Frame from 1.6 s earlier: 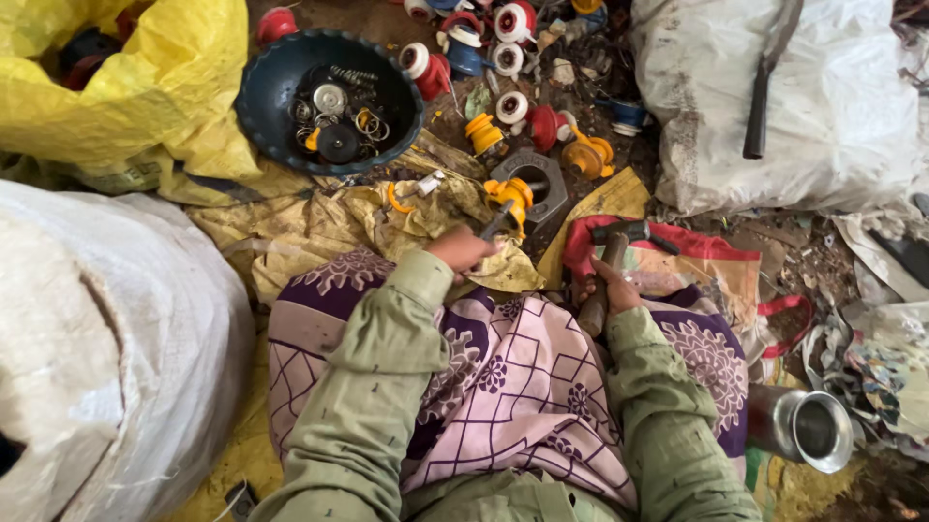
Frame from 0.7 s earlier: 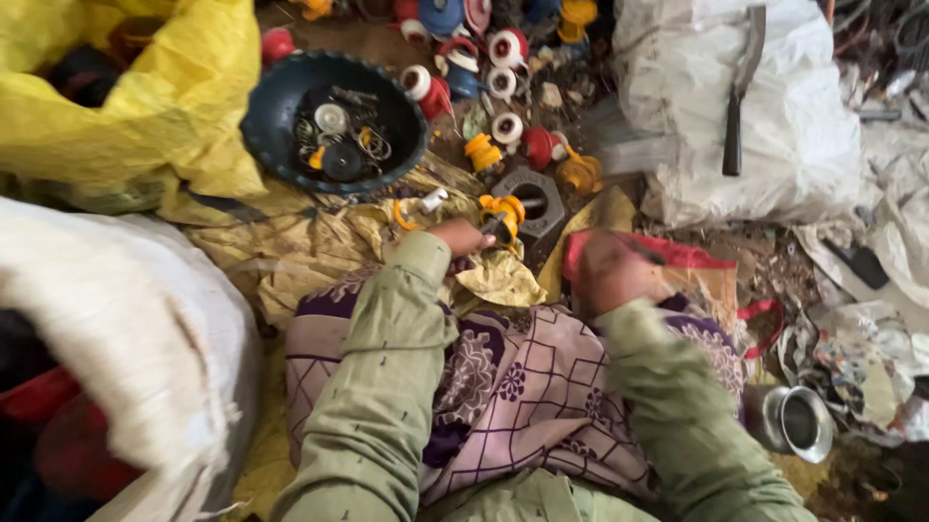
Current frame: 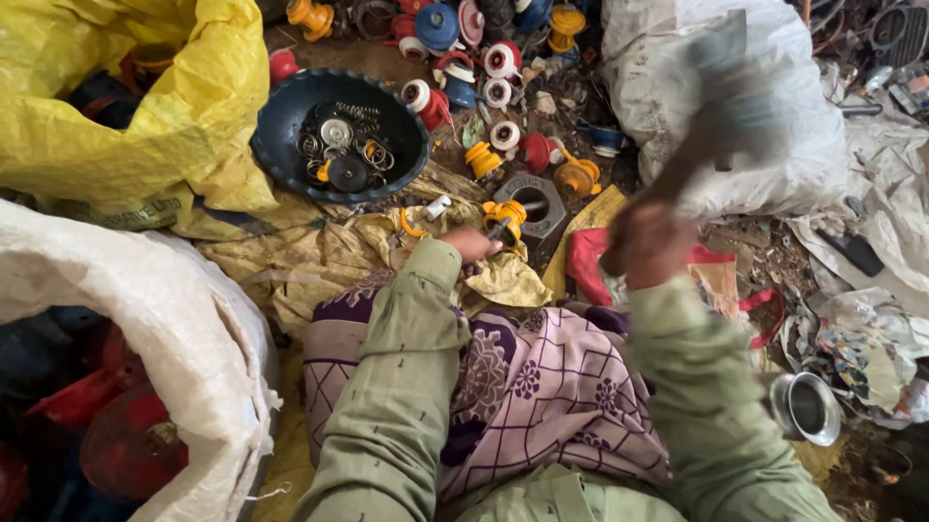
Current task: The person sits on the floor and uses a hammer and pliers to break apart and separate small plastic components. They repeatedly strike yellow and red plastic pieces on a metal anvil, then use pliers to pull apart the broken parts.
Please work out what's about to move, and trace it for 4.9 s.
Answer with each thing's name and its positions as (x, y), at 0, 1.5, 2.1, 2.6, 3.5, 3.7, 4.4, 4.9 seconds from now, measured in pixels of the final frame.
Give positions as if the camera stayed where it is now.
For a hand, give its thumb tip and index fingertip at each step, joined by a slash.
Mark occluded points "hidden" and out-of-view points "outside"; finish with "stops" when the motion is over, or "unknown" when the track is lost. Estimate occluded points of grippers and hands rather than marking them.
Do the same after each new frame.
hammer with wooden handle: (697, 152) (870, 153) (646, 194) (620, 276) (626, 281) (624, 282) (620, 278) (654, 198)
metal pliers: (493, 232) (493, 235) (492, 228) (494, 234) (494, 240) (508, 249) (495, 243) (476, 246)
yellow plastic valve housing: (505, 216) (507, 215) (500, 211) (514, 183) (519, 196) (541, 204) (529, 215) (502, 225)
left hand: (498, 247)/(480, 262) (501, 248)/(483, 254) (503, 243)/(486, 245) (513, 256)/(490, 265) (476, 280)/(471, 235) (499, 282)/(496, 236) (499, 257)/(496, 265) (481, 250)/(481, 269)
right hand: (614, 210)/(619, 219) (749, 179)/(754, 159) (644, 218)/(624, 251) (590, 278)/(599, 260) (597, 275)/(602, 288) (597, 274)/(602, 287) (599, 268)/(604, 278) (627, 247)/(617, 258)

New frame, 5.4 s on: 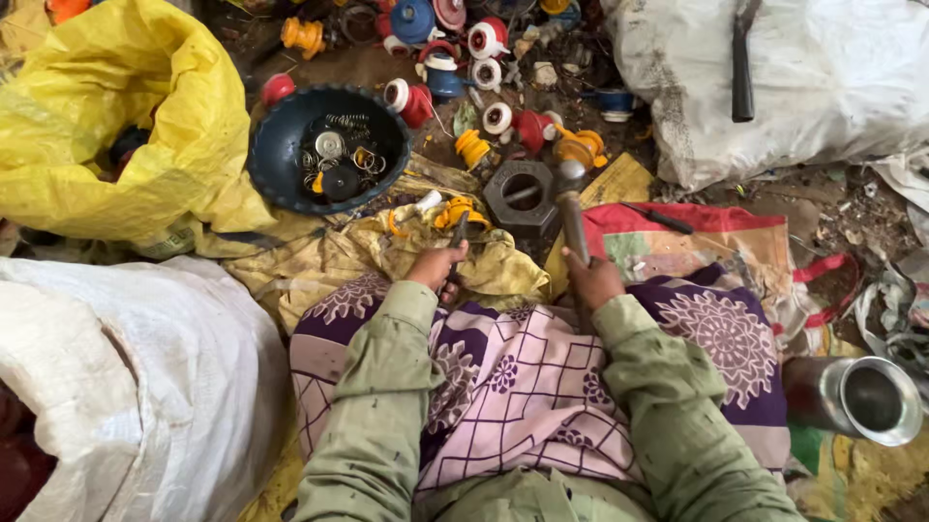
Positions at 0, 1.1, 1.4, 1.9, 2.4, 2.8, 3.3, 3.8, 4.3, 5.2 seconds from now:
hammer with wooden handle: (575, 225) (560, 260) (560, 260) (560, 260) (560, 260) (560, 260) (565, 253) (596, 244) (606, 165) (623, 188)
metal pliers: (457, 236) (525, 266) (523, 270) (525, 265) (525, 263) (508, 258) (483, 237) (475, 231) (476, 229) (467, 219)
yellow plastic valve housing: (459, 215) (580, 234) (579, 230) (607, 219) (569, 232) (547, 222) (501, 200) (489, 203) (488, 206) (470, 181)
left hand: (464, 242)/(459, 258) (521, 288)/(509, 264) (526, 297)/(516, 293) (519, 289)/(515, 308) (513, 287)/(509, 306) (507, 279)/(496, 290) (492, 254)/(468, 240) (484, 252)/(464, 254) (488, 243)/(467, 256) (484, 241)/(469, 251)
right hand: (564, 254)/(572, 275) (609, 224)/(593, 231) (599, 226)/(591, 219) (626, 220)/(631, 199) (582, 235)/(587, 207) (586, 230)/(603, 207) (534, 264)/(551, 273) (597, 228)/(589, 237) (581, 215)/(602, 201) (606, 214)/(610, 221)

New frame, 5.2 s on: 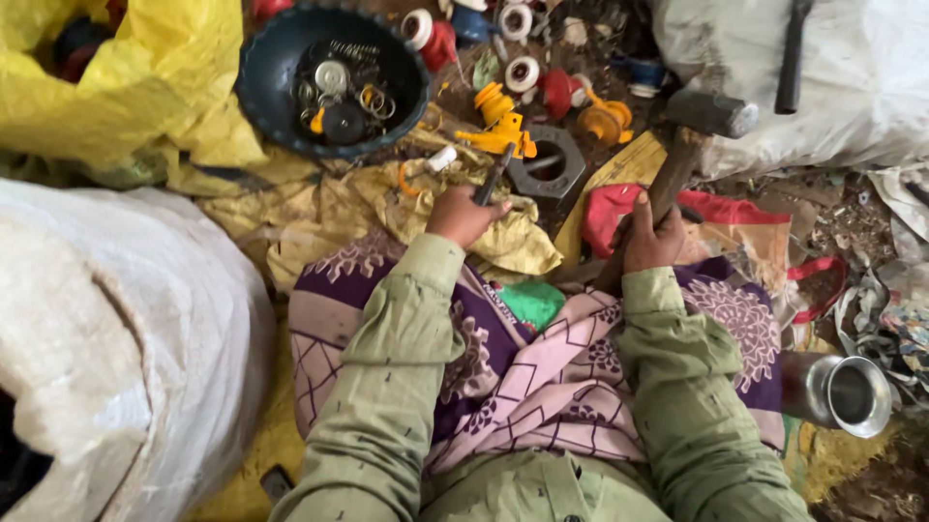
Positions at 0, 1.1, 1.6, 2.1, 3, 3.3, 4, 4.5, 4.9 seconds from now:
hammer with wooden handle: (675, 171) (620, 226) (606, 174) (540, 217) (638, 234) (642, 250) (637, 229) (609, 219) (609, 219)
metal pliers: (491, 180) (481, 193) (486, 201) (484, 205) (468, 190) (244, 22) (444, 204) (492, 243) (478, 254)
yellow plastic valve housing: (501, 138) (493, 161) (489, 176) (483, 180) (459, 115) outside hidden hidden hidden
left hand: (507, 208)/(488, 216) (497, 199)/(494, 216) (503, 207)/(495, 226) (502, 218)/(495, 230) (481, 232)/(486, 232) (249, 128)/(327, 140) (461, 221)/(449, 190) (499, 252)/(480, 242) (502, 194)/(486, 188)
right hand: (643, 196)/(643, 204) (603, 216)/(602, 225) (579, 218)/(613, 178) (543, 233)/(566, 197) (623, 209)/(624, 219) (627, 194)/(629, 204) (583, 247)/(634, 209) (760, 181)/(759, 179) (682, 227)/(681, 229)

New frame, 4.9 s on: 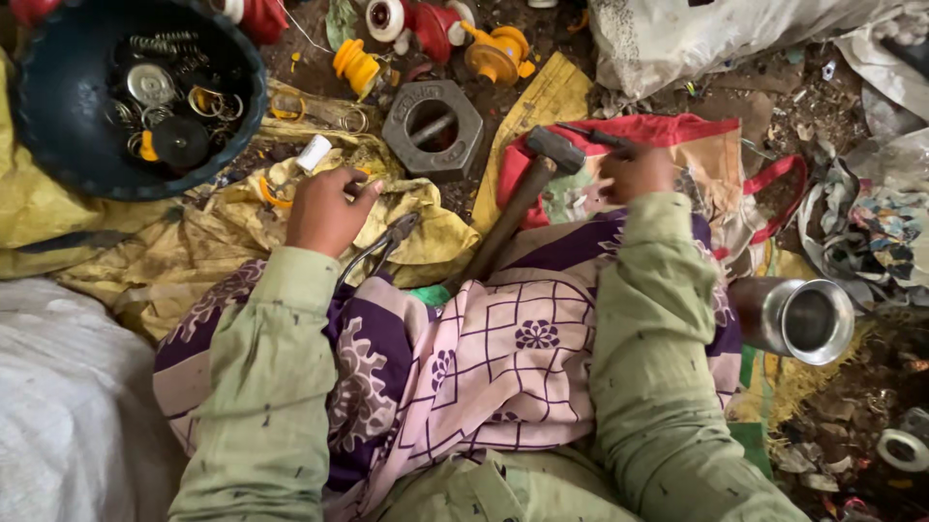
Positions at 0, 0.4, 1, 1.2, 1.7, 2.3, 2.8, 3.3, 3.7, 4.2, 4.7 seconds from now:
yellow plastic ring: (286, 106) (286, 106) hidden hidden hidden hidden hidden (74, 159) (35, 161) (30, 176) (3, 193)
left hand: (381, 185)/(364, 179) (384, 173)/(372, 170) (235, 114)/(277, 142) (46, 146)/(87, 163) (50, 129)/(89, 142) (81, 124)/(118, 138) (111, 127)/(133, 122) (86, 133)/(117, 119) (52, 145)/(78, 127) (51, 155)/(70, 141) (16, 187)/(34, 171)
right hand: (604, 163)/(605, 164) (597, 198)/(607, 195) (428, 183)/(434, 154) (379, 171)/(372, 151) (278, 63)/(295, 49) (302, 120)/(286, 94) (276, 25)/(276, 15) (281, 98)/(273, 82) (307, 73)/(309, 64) outside unknown

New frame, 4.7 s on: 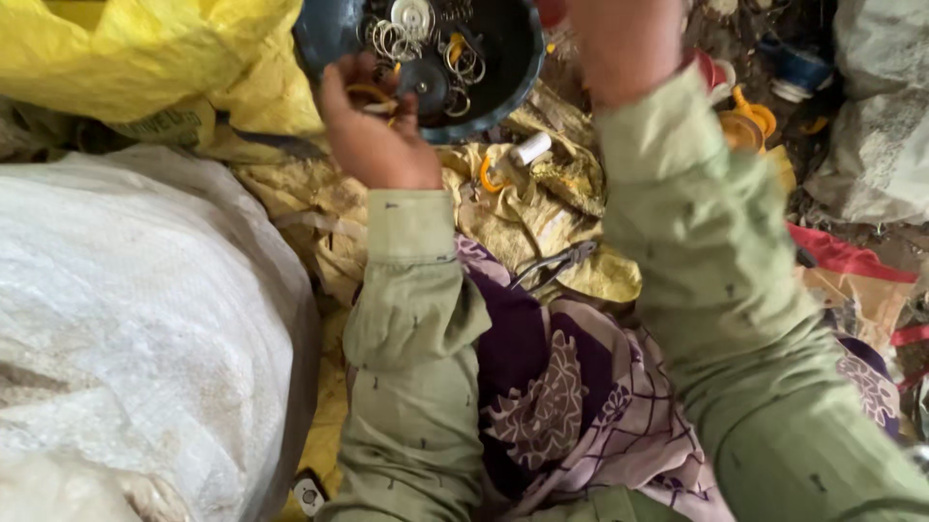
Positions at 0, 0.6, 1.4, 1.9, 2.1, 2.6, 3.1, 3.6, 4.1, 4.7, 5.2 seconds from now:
yellow plastic ring: (372, 101) (431, 97) (492, 108) (489, 108) (489, 105) (491, 100) (489, 111) (489, 110) (502, 111) (525, 116) (572, 183)
curved orange plastic piece: (488, 175) (543, 73) (488, 117) (483, 116) (482, 113) (485, 107) (481, 120) (482, 117) (498, 117) (516, 132) (566, 204)
left hand: (334, 85)/(352, 75) (404, 62)/(428, 57) (476, 66)/(497, 67) (472, 64)/(494, 66) (475, 63)/(500, 65) (479, 59)/(502, 63) (472, 68)/(495, 70) (476, 70)/(498, 73) (492, 70)/(513, 75) (484, 51)/(556, 65) (492, 44)/(560, 70)

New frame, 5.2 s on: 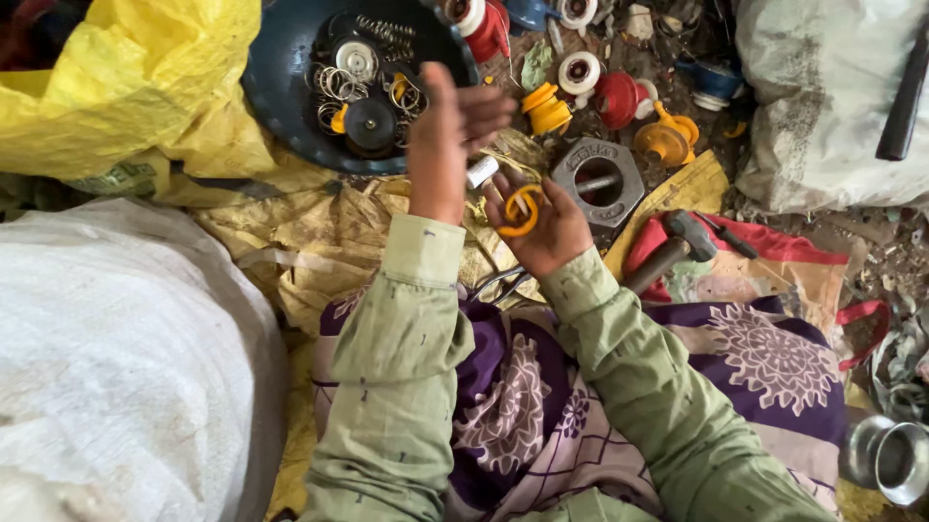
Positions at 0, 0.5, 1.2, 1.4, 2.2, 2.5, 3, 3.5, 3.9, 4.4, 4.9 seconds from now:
left hand: (425, 88)/(494, 105) (387, 100)/(428, 106) (429, 101)/(462, 115) (440, 103)/(469, 120) (456, 104)/(484, 126) (478, 112)/(499, 130) (491, 114)/(510, 135) (483, 111)/(514, 125) stops
right hand: (550, 189)/(516, 179) (607, 83)/(577, 86) (690, 214)/(678, 215) (668, 223)/(665, 219) (575, 139)/(581, 128) (629, 124)/(644, 107) (620, 197)/(605, 181) (595, 235)/(587, 203) (605, 244)/(587, 208) (604, 240)/(583, 198) (596, 241)/(588, 209)

